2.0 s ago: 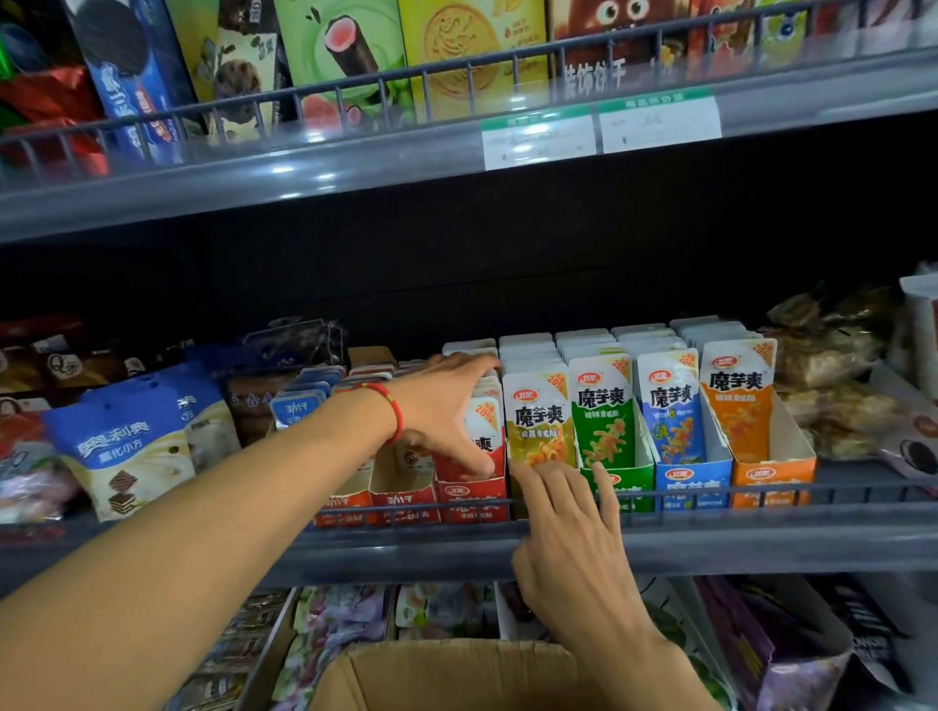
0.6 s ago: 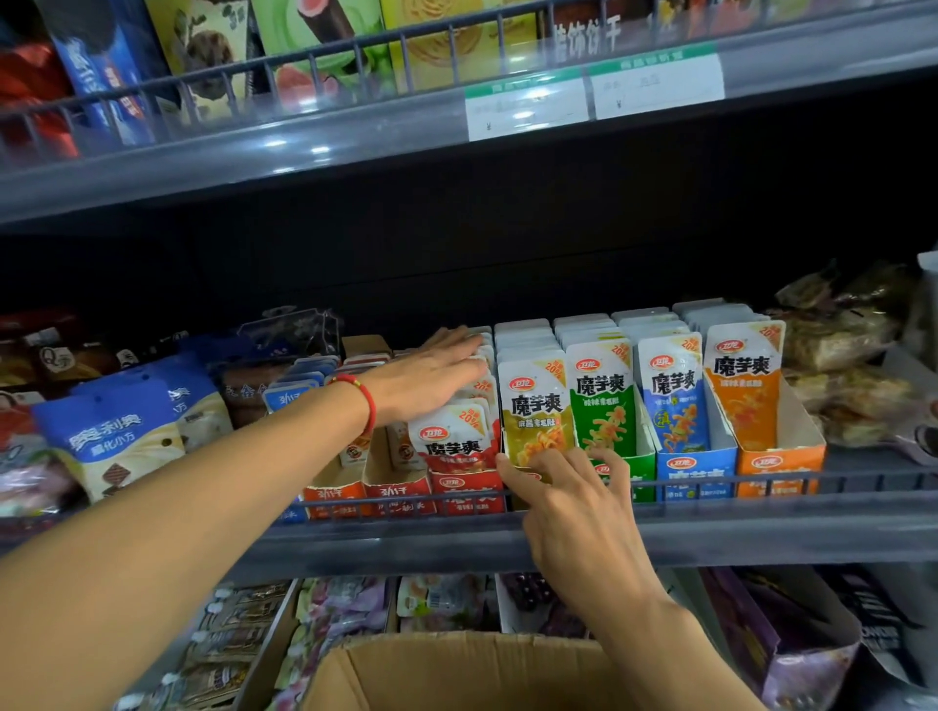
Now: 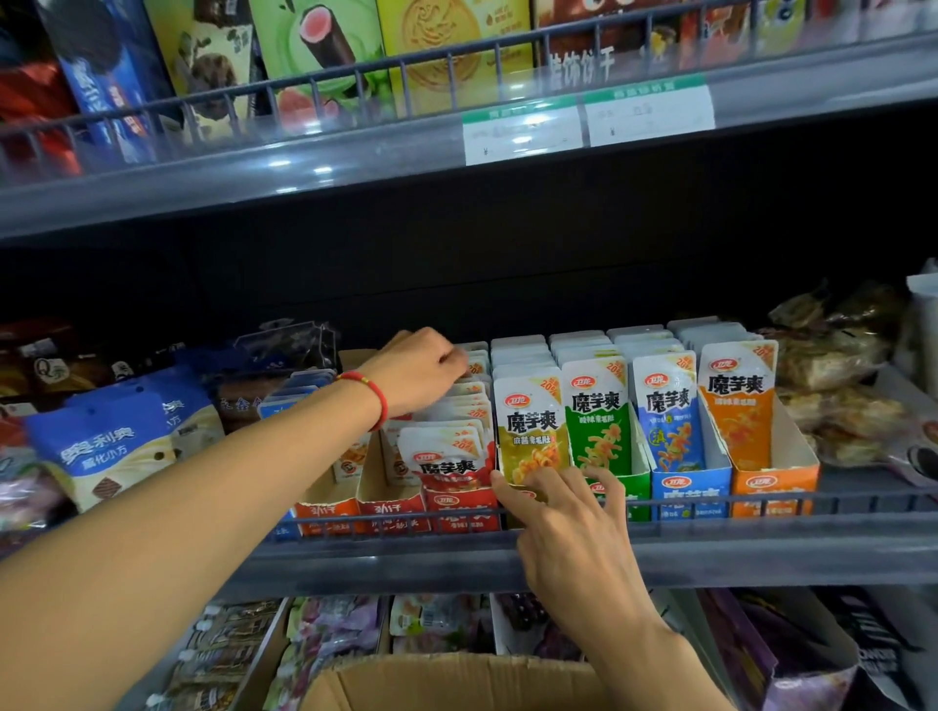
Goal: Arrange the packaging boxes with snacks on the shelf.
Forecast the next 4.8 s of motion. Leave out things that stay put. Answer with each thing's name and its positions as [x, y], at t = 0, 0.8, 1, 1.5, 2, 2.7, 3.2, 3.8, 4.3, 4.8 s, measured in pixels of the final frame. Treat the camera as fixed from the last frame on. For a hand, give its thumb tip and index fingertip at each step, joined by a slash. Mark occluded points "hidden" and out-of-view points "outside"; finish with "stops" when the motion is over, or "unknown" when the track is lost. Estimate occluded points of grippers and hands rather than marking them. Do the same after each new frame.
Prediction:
red konjac snack packets: [454, 432] [453, 431] [453, 431] [459, 438] [464, 424] [474, 408] [473, 408] [446, 419] [447, 406] [458, 415]
left hand: [465, 346]/[465, 375] [430, 357]/[436, 363] [446, 356]/[451, 363] [498, 386]/[477, 342] [501, 424]/[488, 348] [493, 390]/[476, 357] [488, 383]/[480, 359] [491, 445]/[438, 357] [496, 442]/[440, 349] [482, 465]/[465, 346]
right hand: [532, 542]/[505, 482] [536, 562]/[502, 490] [536, 559]/[502, 489] [535, 556]/[505, 488] [534, 553]/[505, 488] [537, 552]/[506, 484] [537, 554]/[505, 483] [454, 391]/[473, 341] [448, 384]/[464, 348] [481, 373]/[483, 345]

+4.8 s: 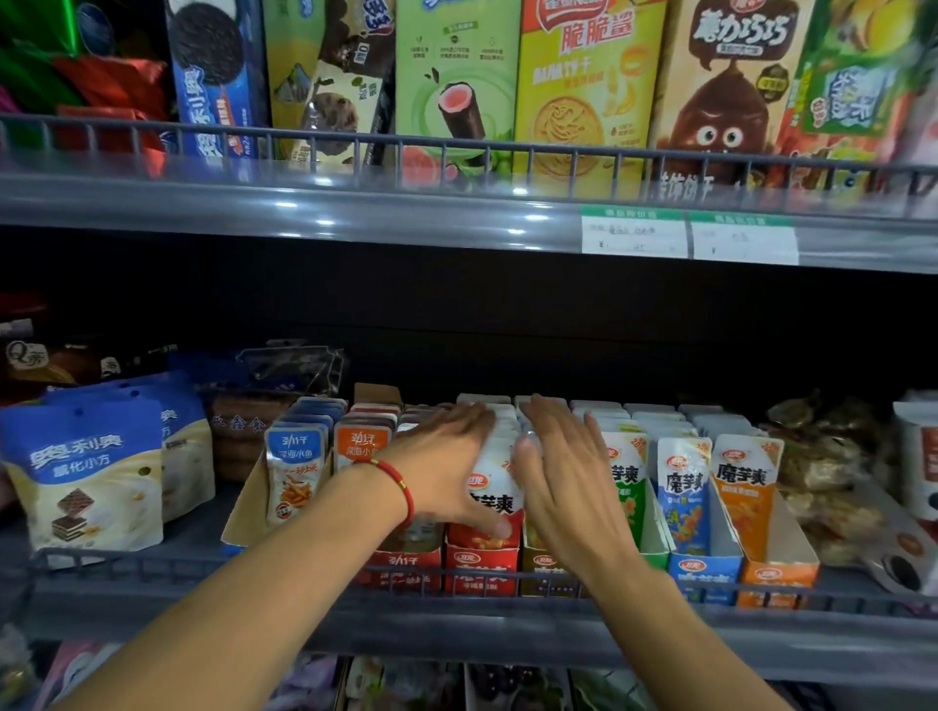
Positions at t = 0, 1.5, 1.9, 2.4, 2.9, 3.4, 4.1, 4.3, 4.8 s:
red konjac snack packets: [494, 472] [496, 482] [498, 484] [503, 488] [538, 453] stops
yellow konjac snack packets: [557, 486] [557, 486] [557, 486] [557, 486] [570, 485] [562, 484] [582, 498] [590, 504] [581, 484]
left hand: [511, 527]/[498, 400] [485, 519]/[509, 406] [490, 520]/[515, 410] [493, 524]/[520, 415] [583, 510]/[576, 416] [559, 530]/[570, 398] [560, 537]/[576, 418] [554, 538]/[575, 419] [544, 514]/[562, 398]
right hand: [528, 435]/[522, 404] [491, 564]/[506, 542] [488, 570]/[504, 554] [507, 559]/[518, 548] [582, 598]/[572, 566] [575, 605]/[560, 555] [576, 608]/[561, 566] [579, 607]/[566, 571] [571, 617]/[566, 574]

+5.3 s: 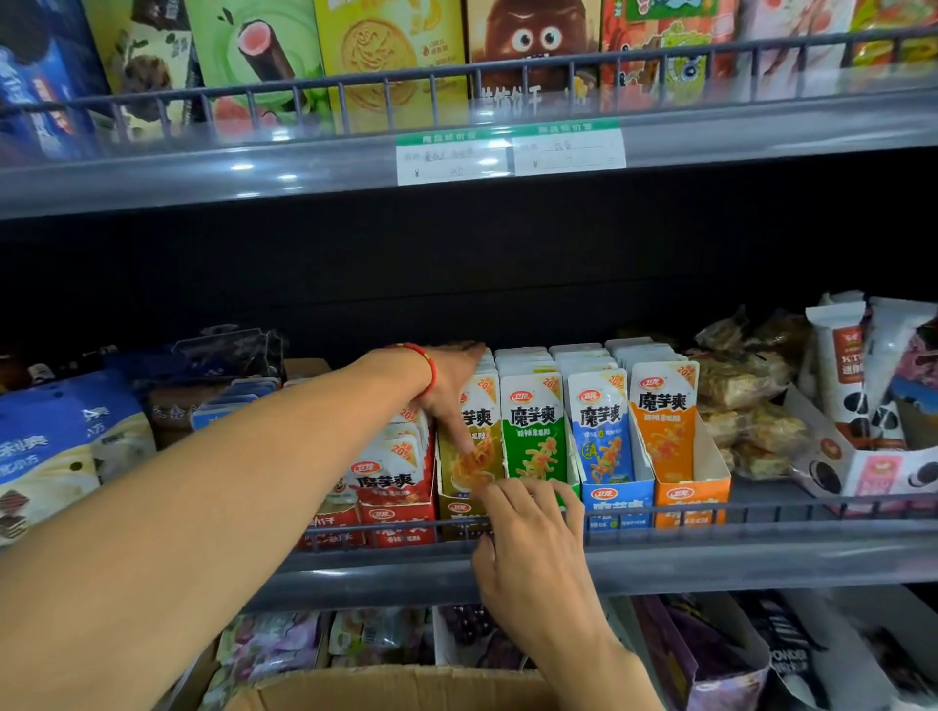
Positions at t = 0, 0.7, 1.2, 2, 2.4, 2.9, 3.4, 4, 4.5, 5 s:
yellow konjac snack packets: [473, 421] [506, 383] stops
green konjac snack packets: [533, 421] [533, 421] [544, 418] [545, 413] [563, 451] stops
blue konjac snack packets: [599, 419] [599, 419] [599, 419] [599, 419] [606, 415] [614, 425] [608, 420] [608, 417] [612, 441] [612, 441]
left hand: [470, 450]/[481, 337] [511, 418]/[506, 329] [537, 464]/[543, 350] [528, 443]/[540, 342] [614, 428]/[606, 339] [611, 461]/[597, 366] [596, 453]/[607, 345] [603, 447]/[596, 350] [648, 424]/[620, 332] [676, 443]/[660, 348]
right hand: [491, 550]/[477, 511] [548, 541]/[534, 486] [544, 552]/[531, 502] [546, 539]/[529, 485] [611, 541]/[603, 496] [609, 544]/[606, 494] [608, 541]/[603, 492] [607, 535]/[599, 486] [667, 513]/[653, 458] [666, 514]/[655, 460]

